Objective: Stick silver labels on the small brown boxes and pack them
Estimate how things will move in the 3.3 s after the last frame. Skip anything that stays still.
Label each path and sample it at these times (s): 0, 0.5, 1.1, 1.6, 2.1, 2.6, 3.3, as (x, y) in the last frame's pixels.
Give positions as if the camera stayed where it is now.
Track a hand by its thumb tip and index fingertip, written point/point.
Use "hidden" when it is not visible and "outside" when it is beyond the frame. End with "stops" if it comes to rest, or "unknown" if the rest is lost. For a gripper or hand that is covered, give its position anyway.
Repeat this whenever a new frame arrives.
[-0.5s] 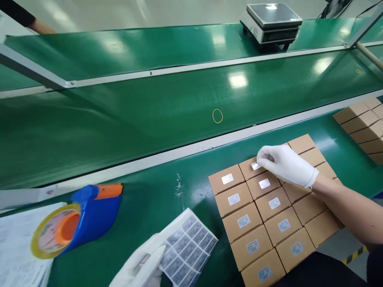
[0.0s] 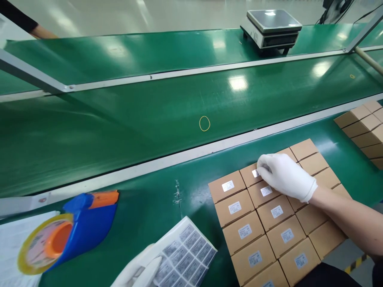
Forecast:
right hand: (261, 169)/(262, 175) (248, 234)/(245, 231) outside outside outside outside unknown

